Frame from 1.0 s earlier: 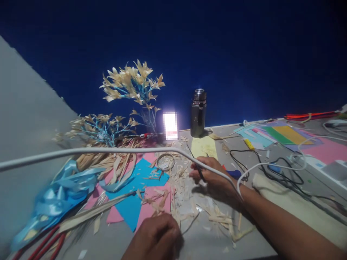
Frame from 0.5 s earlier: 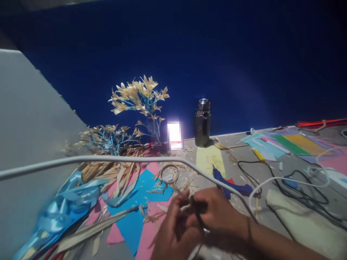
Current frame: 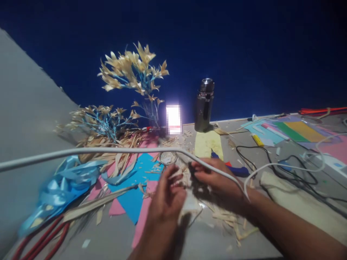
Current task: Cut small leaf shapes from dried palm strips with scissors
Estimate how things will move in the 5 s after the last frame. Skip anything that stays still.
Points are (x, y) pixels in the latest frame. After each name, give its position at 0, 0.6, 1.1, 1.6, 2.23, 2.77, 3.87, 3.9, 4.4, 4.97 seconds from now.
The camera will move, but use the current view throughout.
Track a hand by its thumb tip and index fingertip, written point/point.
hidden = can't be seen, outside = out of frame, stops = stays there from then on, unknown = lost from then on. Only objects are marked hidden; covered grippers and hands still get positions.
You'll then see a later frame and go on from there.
black-handled scissors: (190, 169) (199, 155) (197, 157) (195, 172) (190, 175) (194, 170) (200, 156) (200, 156) (198, 159) (197, 158)
white ribbon strip: (194, 219) (194, 219) (198, 219) (179, 199) (177, 202) (187, 203) hidden hidden hidden hidden
right hand: (192, 179)/(189, 174) (199, 159)/(198, 158) (197, 162)/(197, 163) (194, 181)/(196, 179) (190, 199)/(189, 186) (193, 190)/(193, 178) (195, 168)/(201, 162) (195, 168)/(202, 162) (193, 172)/(200, 166) (192, 172)/(200, 166)

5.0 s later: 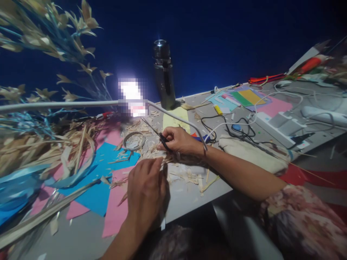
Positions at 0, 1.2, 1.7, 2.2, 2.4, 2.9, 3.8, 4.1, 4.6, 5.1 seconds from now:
black-handled scissors: (160, 136) (154, 145) (153, 145) (150, 161) (156, 170) (160, 170) stops
wide dried palm strip: hidden hidden hidden hidden (116, 165) (153, 156) (158, 145) (160, 146) (152, 146) (153, 144)
left hand: (163, 171)/(167, 164) (77, 167)/(81, 172) (55, 157)/(48, 166) unknown
right hand: (155, 150)/(164, 143) (156, 155)/(158, 153) (162, 153)/(160, 152) (163, 165)/(159, 157) (168, 169)/(169, 167) (149, 149)/(154, 154) (158, 133)/(165, 139) (152, 148)/(158, 151) (152, 138)/(159, 145) (156, 148)/(156, 145)

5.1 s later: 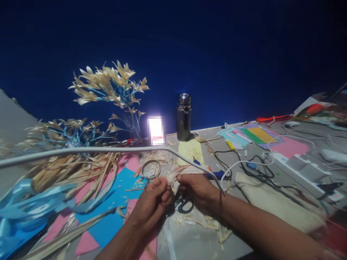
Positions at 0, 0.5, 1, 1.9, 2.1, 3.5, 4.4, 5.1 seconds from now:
black-handled scissors: (180, 204) (180, 204) (180, 204) (180, 204) (180, 204) (180, 204) (177, 209) (175, 191)
wide dried palm strip: (175, 176) (176, 180) (176, 182) (175, 178) (177, 183) (177, 178) (151, 183) (127, 197)
left hand: (170, 178)/(166, 190) (172, 182)/(169, 187) (178, 185)/(174, 188) (165, 183)/(165, 187) (174, 191)/(172, 191) (179, 187)/(176, 188) (154, 189)/(147, 205) (133, 199)/(131, 219)
right hand: (177, 180)/(176, 176) (173, 183)/(174, 180) (177, 176)/(181, 182) (178, 167)/(182, 174) (174, 176)/(176, 180) (177, 171)/(181, 180) (177, 203)/(179, 193) unknown

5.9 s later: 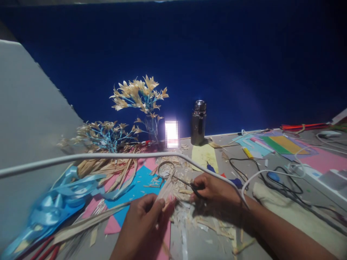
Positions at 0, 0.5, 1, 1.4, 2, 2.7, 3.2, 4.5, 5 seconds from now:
black-handled scissors: (188, 184) (189, 186) (190, 201) (189, 209) (188, 206) (190, 208) stops
wide dried palm strip: (165, 192) (162, 190) (176, 194) (180, 194) (140, 215) outside (245, 247) (203, 213) (181, 182)
thin wooden stick: hidden hidden hidden hidden hidden (249, 217) (249, 217) (223, 191) (199, 171)
cream cloth bag: (299, 217) (299, 217) (299, 217) (299, 217) (299, 217) (299, 217) (309, 217) (287, 206) (287, 206)
left hand: (169, 198)/(161, 219) (170, 196)/(165, 207) (181, 197)/(180, 209) (188, 197)/(185, 199) (153, 210)/(147, 214) outside (250, 256)/outside (210, 223)/(206, 231) (188, 183)/(187, 195)

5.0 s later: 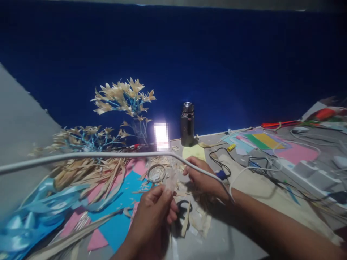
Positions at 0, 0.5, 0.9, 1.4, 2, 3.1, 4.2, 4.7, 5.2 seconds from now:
wide dried palm strip: (170, 185) (178, 182) (175, 179) (181, 182) (181, 185) (175, 190) (182, 185) (184, 184) (184, 191)
thin wooden stick: (185, 173) (179, 184) (162, 180) (171, 178) (184, 174) (182, 181) (183, 177) (178, 181) (172, 185)
left hand: (176, 185)/(176, 198) (179, 184)/(179, 192) (176, 183)/(173, 185) (180, 189)/(181, 196) (178, 189)/(175, 201) (171, 183)/(168, 197) (176, 191)/(171, 202) (180, 190)/(176, 205) (180, 195)/(178, 206)
right hand: (183, 171)/(180, 169) (178, 193)/(176, 185) (172, 185)/(175, 196) unknown

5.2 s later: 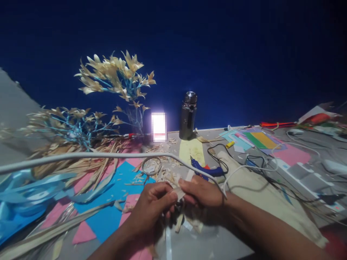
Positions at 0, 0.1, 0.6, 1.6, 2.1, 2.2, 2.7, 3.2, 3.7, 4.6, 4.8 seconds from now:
wide dried palm strip: (182, 188) (180, 183) (169, 184) (172, 187) (176, 181) (177, 181) (177, 185) (174, 190) (180, 184) (177, 183) (179, 181)
thin wooden stick: (172, 184) (176, 182) (191, 173) (174, 180) (167, 183) (167, 184) (170, 185) (169, 187) stops
left hand: (178, 192)/(174, 203) (173, 190)/(167, 202) (173, 189)/(170, 188) (175, 188)/(173, 192) (180, 187)/(176, 195) (181, 188)/(176, 200) (182, 193)/(181, 207) (179, 189)/(175, 206) (183, 197)/(182, 206) (177, 191)/(175, 206) (180, 194)/(179, 205)
right hand: (181, 174)/(195, 198) (191, 159)/(201, 182) (180, 186)/(186, 188) (171, 192)/(172, 192) (172, 185)/(176, 199) (173, 185)/(175, 198) (174, 184)/(185, 200) (176, 192)/(176, 200) (176, 190)/(184, 210) (176, 187)/(174, 207) (175, 189)/(180, 209)

